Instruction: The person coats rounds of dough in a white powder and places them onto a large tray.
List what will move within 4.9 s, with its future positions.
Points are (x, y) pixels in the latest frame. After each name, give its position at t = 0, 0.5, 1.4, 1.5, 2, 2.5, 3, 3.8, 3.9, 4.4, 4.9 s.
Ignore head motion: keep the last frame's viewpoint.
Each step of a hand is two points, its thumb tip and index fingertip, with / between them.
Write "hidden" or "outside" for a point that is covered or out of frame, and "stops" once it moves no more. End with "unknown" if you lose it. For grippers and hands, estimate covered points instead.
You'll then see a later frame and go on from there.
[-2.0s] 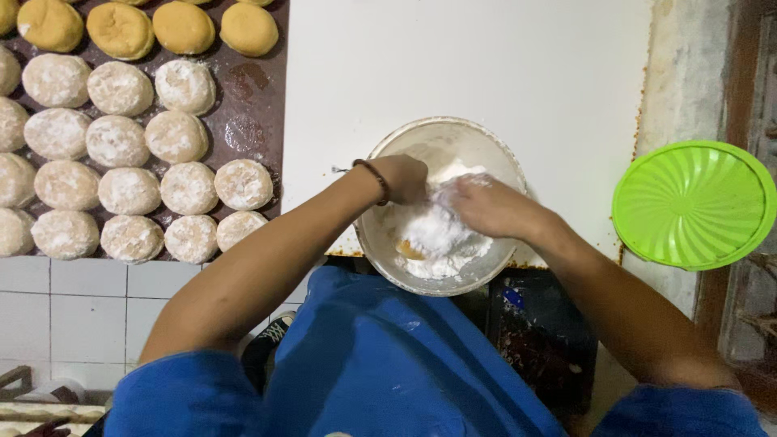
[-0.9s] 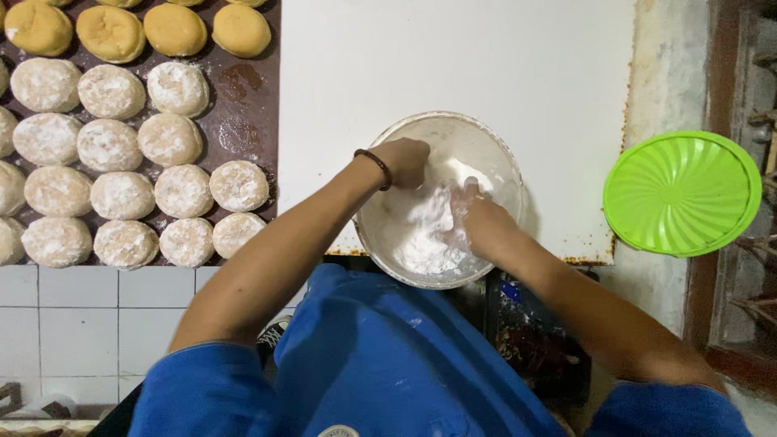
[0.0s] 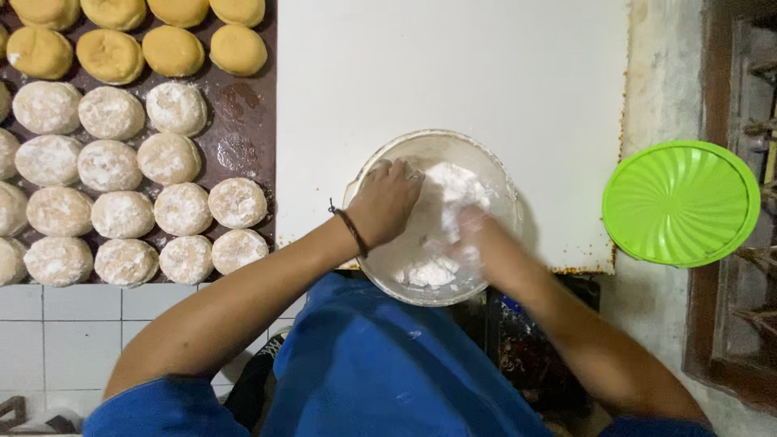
dough round: hidden hidden hidden hidden hidden hidden hidden hidden hidden (499, 205) (472, 176)
left hand: (401, 204)/(412, 180) (431, 173)/(420, 172) (422, 163)/(427, 161) (428, 165)/(430, 169) (441, 177)/(430, 179) (442, 176)/(427, 175) (425, 180)/(422, 181) (424, 190)/(418, 194) (421, 199)/(411, 198) (435, 235)/(431, 201) (412, 204)/(409, 206)
right hand: (430, 246)/(451, 237) (401, 261)/(411, 223) (429, 268)/(413, 240) (434, 249)/(435, 219) (392, 278)/(395, 252) (458, 198)/(457, 177) (443, 181)/(435, 162) (446, 173)/(452, 166) (456, 176)/(462, 168) (484, 220)/(488, 170) (467, 194)/(465, 153)

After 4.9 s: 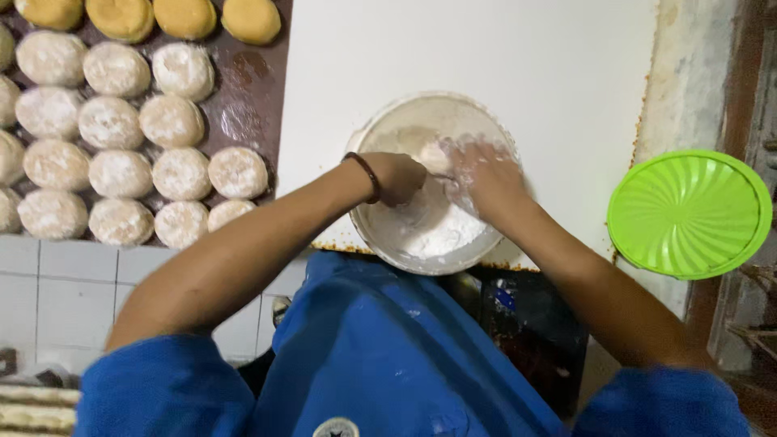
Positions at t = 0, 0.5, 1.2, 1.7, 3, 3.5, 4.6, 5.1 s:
dough round: hidden (265, 143) (215, 152) (209, 144) stops
dough round: (439, 159) (373, 142) (201, 86) (216, 89) stops
dough round: (251, 18) (251, 18) (251, 18) (270, 67) (380, 214) stops
dough round: (221, 2) (221, 2) (221, 2) (281, 13) (443, 212) (443, 212) hidden hidden
left hand: (397, 195)/(395, 197) (353, 187)/(349, 137) (292, 172)/(272, 139) (296, 98)/(275, 80) (406, 152)/(407, 151) (412, 172)/(403, 174) (421, 154)/(414, 148) (411, 152)/(425, 141)
right hand: (455, 187)/(454, 145) (468, 138)/(473, 131) (310, 90)/(322, 85) (334, 52)/(358, 40) (416, 163)/(413, 155) (429, 174)/(447, 176) (415, 253)/(423, 211) (425, 231)/(444, 215)

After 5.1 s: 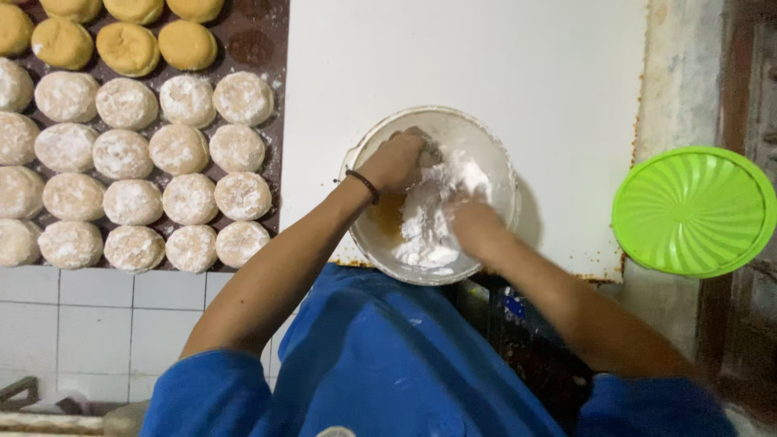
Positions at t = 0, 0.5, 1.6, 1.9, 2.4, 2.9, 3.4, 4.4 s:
left hand: (419, 159)/(432, 149) (409, 184)/(407, 179) (423, 224)/(417, 197) (408, 224)/(406, 198) (413, 200)/(428, 166) (440, 207)/(441, 179) (420, 233)/(415, 204) (403, 205)/(418, 173)
right hand: (436, 235)/(454, 219) (437, 249)/(448, 213) (440, 262)/(443, 210) (441, 252)/(452, 198) (438, 264)/(447, 215) (430, 280)/(431, 243) (463, 251)/(457, 199) (432, 249)/(429, 219)

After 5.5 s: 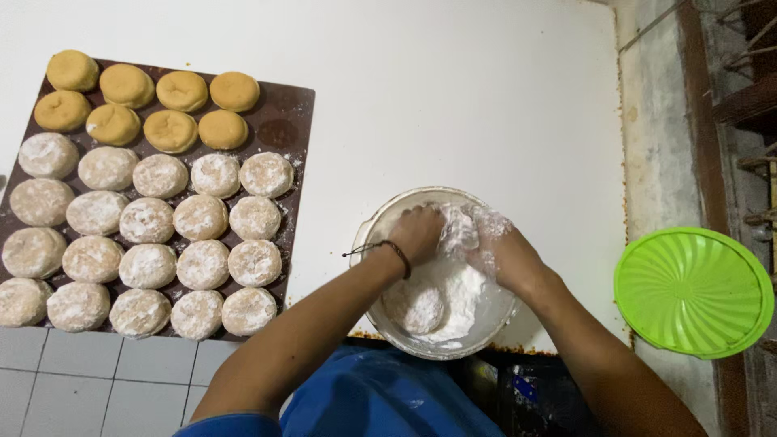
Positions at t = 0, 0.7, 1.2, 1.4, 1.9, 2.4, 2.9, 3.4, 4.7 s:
dough round: (420, 308) (420, 308) (398, 272) (387, 255) (353, 201) (255, 130) (237, 104) stops
dough round: hidden hidden (435, 239) (459, 240) (419, 175) (275, 61) (244, 67) stops
dough round: (222, 129) (222, 129) (222, 129) (222, 129) (222, 129) (222, 129) (234, 130) (296, 143) (408, 287)
dough round: (234, 91) (234, 91) (234, 91) (234, 91) (234, 91) (234, 91) (238, 89) (370, 93) (456, 274)
left hand: (432, 236)/(430, 232) (396, 261)/(392, 256) (390, 279)/(402, 262) (409, 280)/(424, 246) (360, 194)/(357, 172) (298, 151)/(274, 134) (261, 141)/(229, 126) (317, 173)/(308, 135) (424, 215)/(418, 207)
right hand: (456, 258)/(470, 212) (438, 226)/(455, 205) (443, 274)/(439, 222) (477, 262)/(456, 221) (448, 182)/(451, 150) (315, 68)/(339, 56) (257, 95)/(278, 75) (366, 95)/(375, 64) (417, 202)/(424, 197)

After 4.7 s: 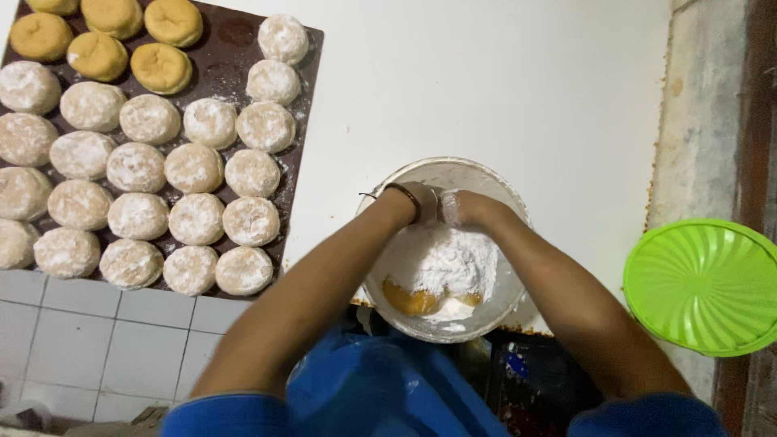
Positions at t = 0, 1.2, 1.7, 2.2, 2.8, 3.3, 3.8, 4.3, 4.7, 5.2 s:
dough round: (410, 295) (410, 295) hidden hidden hidden hidden hidden (451, 235) (337, 172) (218, 94)
left hand: (438, 222)/(432, 212) (416, 276)/(415, 270) (418, 204)/(405, 215) (404, 217)/(395, 220) (390, 266)/(385, 261) (395, 238)/(400, 214) (398, 233)/(402, 215) (440, 273)/(449, 218) (305, 180)/(305, 146) (204, 91)/(195, 97)
right hand: (433, 210)/(439, 203) (433, 277)/(439, 233) (419, 273)/(432, 238) (427, 287)/(424, 269) (372, 224)/(374, 203) (414, 288)/(429, 269) (427, 247)/(432, 197) (464, 248)/(472, 215) (496, 223)/(497, 203) (431, 258)/(448, 252)

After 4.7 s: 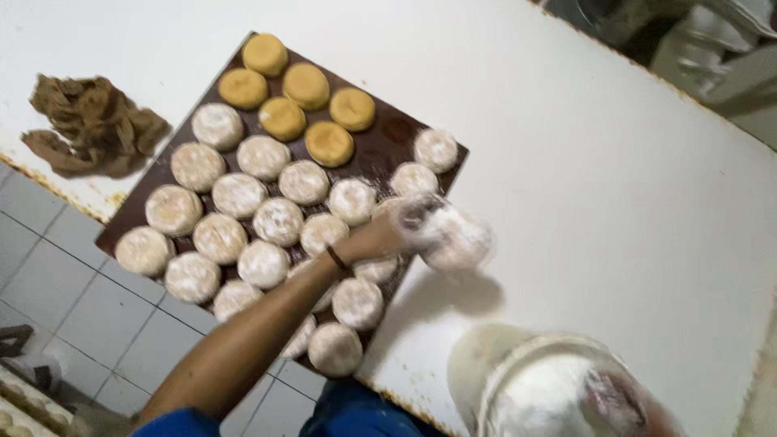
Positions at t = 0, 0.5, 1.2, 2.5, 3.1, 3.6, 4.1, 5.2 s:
dough round: (455, 239) (346, 135) (365, 146) stops
dough round: hidden hidden hidden (548, 323) (389, 120) (395, 126) (403, 136) (403, 136)
dough round: (329, 143) (329, 143) (329, 143) (329, 143) (329, 143) (342, 116) (494, 368) (446, 394)
dough round: (352, 108) (352, 108) (352, 108) (352, 108) (352, 108) (381, 97) (521, 353) hidden
left hand: (439, 240)/(439, 210) (341, 130)/(331, 133) (510, 335)/(503, 317) (449, 314)/(451, 290) (359, 153)/(343, 131) (356, 135)/(341, 114) (490, 372)/(497, 360) (475, 340)/(477, 331)
right hand: (597, 333)/(590, 313) (514, 342)/(520, 340) (478, 378)/(523, 345) (558, 322)/(560, 283) (401, 107)/(408, 106) (385, 113)/(407, 86) (511, 369)/(525, 340) (499, 340)/(498, 323)

